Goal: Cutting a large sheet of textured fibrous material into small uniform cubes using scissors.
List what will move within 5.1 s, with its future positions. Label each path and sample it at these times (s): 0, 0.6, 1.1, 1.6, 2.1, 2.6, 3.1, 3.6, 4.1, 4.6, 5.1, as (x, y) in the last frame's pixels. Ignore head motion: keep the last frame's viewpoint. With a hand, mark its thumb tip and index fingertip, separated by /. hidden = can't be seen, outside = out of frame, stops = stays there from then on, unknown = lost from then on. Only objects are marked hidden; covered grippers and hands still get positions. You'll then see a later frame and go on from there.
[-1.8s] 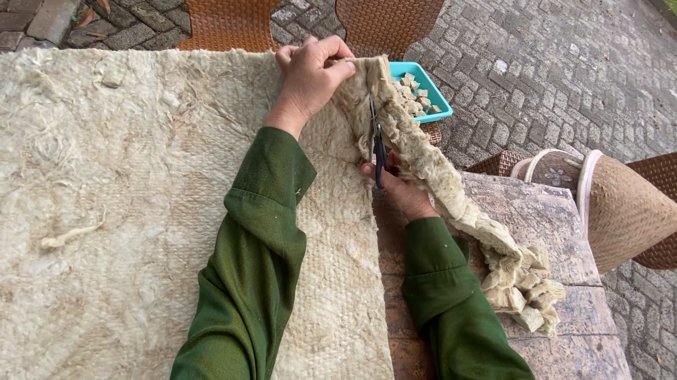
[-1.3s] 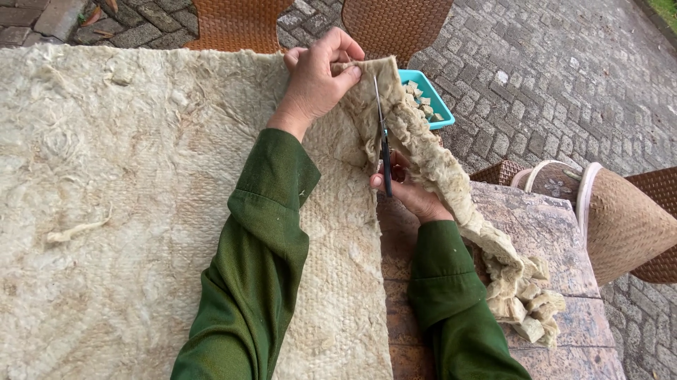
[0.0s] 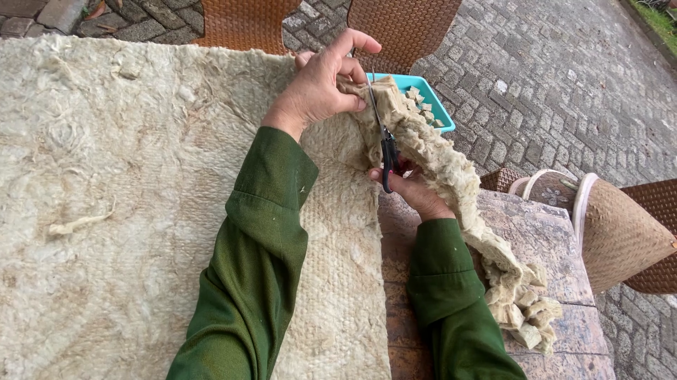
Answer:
black-handled scissors: (385, 142) (377, 148) (373, 164) (381, 169) (388, 154) (382, 138) (381, 140) (379, 145) (471, 272) (648, 375) (559, 321)
long beige fibrous strip: (459, 185) (452, 190) (456, 199) (461, 195) (455, 180) (448, 174) (450, 180) (460, 192) (397, 153) (305, 284) (333, 277)
left hand: (368, 108)/(375, 52) (379, 122)/(376, 97) (378, 114)/(370, 99) (368, 94)/(364, 88) (374, 81)/(370, 75) (380, 84)/(377, 78) (383, 80)/(379, 76) (400, 64)/(397, 65) (323, 60)/(315, 57) (192, 310)/(191, 256) (265, 310)/(320, 273)
right hand: (375, 174)/(387, 167) (380, 180)/(387, 152) (375, 191)/(382, 187) (372, 195)/(404, 209) (383, 178)/(406, 180) (372, 165)/(401, 164) (375, 164)/(400, 172) (377, 169)/(396, 173) (469, 314)/(467, 293) outside (517, 328)/(510, 317)

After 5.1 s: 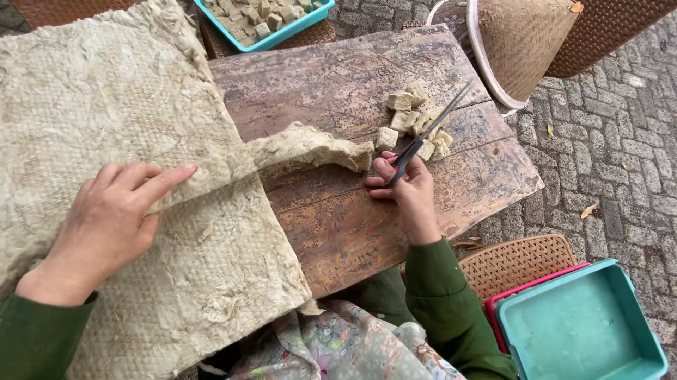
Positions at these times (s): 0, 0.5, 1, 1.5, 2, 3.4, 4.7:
black-handled scissors: (419, 142) (336, 129) (319, 112) (326, 107) (323, 101) (311, 124) (296, 147)
long beige fibrous strip: (206, 174) (197, 205) (86, 251) (195, 209) (106, 242) (235, 159) (247, 164)
left hand: (151, 215)/(187, 171) (155, 253)/(179, 199) (278, 174)/(292, 143) (292, 174)/(289, 146) (307, 149)/(296, 127) (236, 99)/(240, 104) (266, 119)/(268, 122)
right hand: (382, 162)/(387, 159) (347, 156)/(359, 154) (329, 138)/(338, 134) (336, 132)/(347, 129) (330, 132)/(339, 126) (310, 154)/(310, 162) (290, 184)/(315, 181)

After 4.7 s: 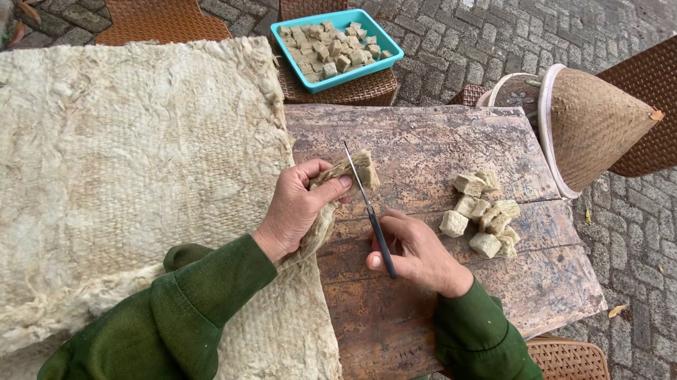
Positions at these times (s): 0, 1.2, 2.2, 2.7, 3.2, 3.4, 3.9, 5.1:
black-handled scissors: (371, 214) (394, 231) (393, 247) (389, 245) (398, 249) (410, 255) (411, 269) (376, 255)
long beige fibrous strip: (317, 227) (329, 237) (332, 240) (333, 245) (342, 249) (348, 252) (329, 238) (316, 245)
small beige fiber cube: hidden hidden hidden hidden (402, 212) (417, 219) stops
left hand: (347, 182)/(347, 183) (361, 207)/(359, 208) (360, 204)/(361, 207) (364, 210)/(362, 213) (378, 223)/(374, 229) (379, 233)/(384, 221) (358, 213)/(365, 194) (351, 217)/(344, 162)
right hand: (367, 263)/(381, 251) (392, 269)/(390, 271) (402, 298)/(392, 286) (388, 291)/(393, 284) (403, 286)/(399, 300) (417, 286)/(411, 311) (425, 309)/(404, 321) (371, 293)/(377, 297)

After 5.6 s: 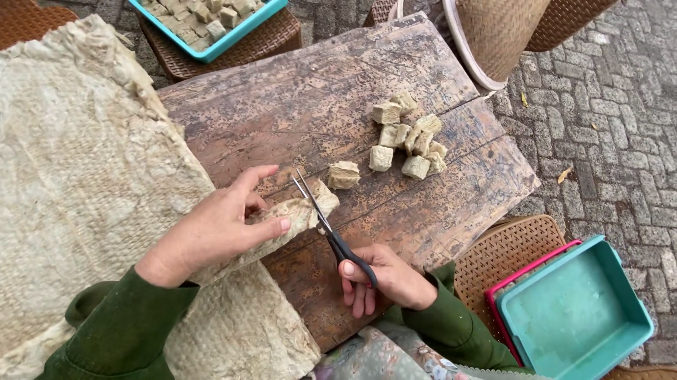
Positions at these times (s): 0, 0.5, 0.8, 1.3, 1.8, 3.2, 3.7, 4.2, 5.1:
black-handled scissors: (331, 233) (332, 246) (315, 244) (316, 231) (313, 230) (311, 227) (310, 227) (309, 227) (300, 208)
long beige fibrous strip: (259, 245) (236, 231) (248, 229) (243, 238) (244, 247) (241, 242) (241, 243) (243, 245) (239, 236)
left hand: (293, 220)/(275, 164) (265, 195)/(256, 152) (275, 198)/(262, 147) (279, 207)/(266, 172) (282, 220)/(282, 212) (279, 218)/(284, 211) (279, 218)/(286, 211) (281, 221)/(287, 213) (276, 207)/(281, 199)
right hand: (344, 265)/(349, 288) (351, 282)/(340, 295) (322, 288)/(328, 288) (324, 271)/(329, 273) (325, 273)/(327, 274) (318, 265)/(323, 270) (319, 262)/(325, 273) (320, 261)/(327, 276) (310, 243)/(320, 258)

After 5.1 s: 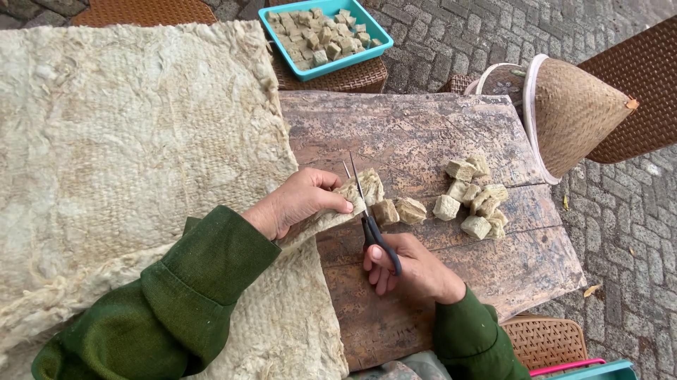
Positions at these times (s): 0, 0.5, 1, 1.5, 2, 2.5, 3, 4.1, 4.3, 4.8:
left hand: (350, 210)/(353, 205) (351, 214)/(353, 210) (349, 215)/(352, 210) (348, 213)/(350, 209) (348, 214)/(352, 209) (349, 214)/(349, 210) (351, 213)/(352, 211) (346, 204)/(336, 202) (346, 204)/(337, 202) (345, 207)/(344, 204)
right hand: (373, 251)/(371, 269) (374, 259)/(374, 274) (374, 260)/(374, 274) (373, 258)/(374, 274) (371, 260)/(376, 275) (367, 260)/(374, 274) (369, 260)/(373, 276) (363, 272)/(385, 278) (359, 267)/(377, 277) (367, 272)/(381, 276)

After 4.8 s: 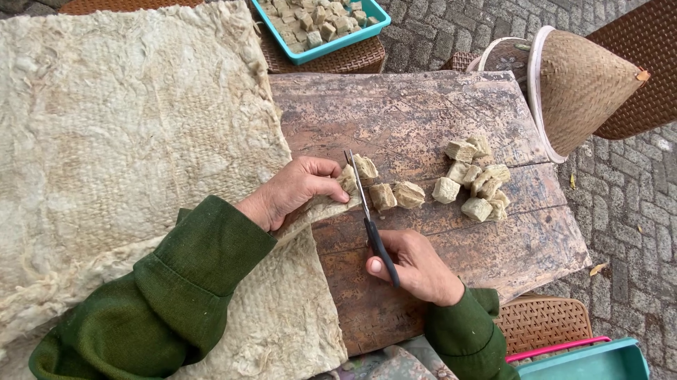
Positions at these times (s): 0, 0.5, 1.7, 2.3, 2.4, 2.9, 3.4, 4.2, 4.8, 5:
long beige fibrous strip: (307, 214) (302, 211) (290, 182) (299, 197) (300, 201) (300, 206) stops
left hand: (345, 198)/(345, 195) (330, 189)/(346, 177) (314, 153)/(317, 155) (335, 178)/(340, 158) (339, 183)/(342, 166) (340, 185)/(337, 157) (341, 192)/(332, 190) (332, 199)/(339, 185) (335, 196)/(335, 189) (334, 195)/(335, 190)
right hand: (368, 264)/(384, 267) (366, 256)/(384, 267) (381, 268)/(371, 269) (375, 275)/(371, 275) (372, 272)/(373, 274) (367, 270)/(380, 273) (367, 274)/(377, 273) (364, 276)/(376, 274) (359, 273)/(374, 271) (357, 272)/(379, 270)

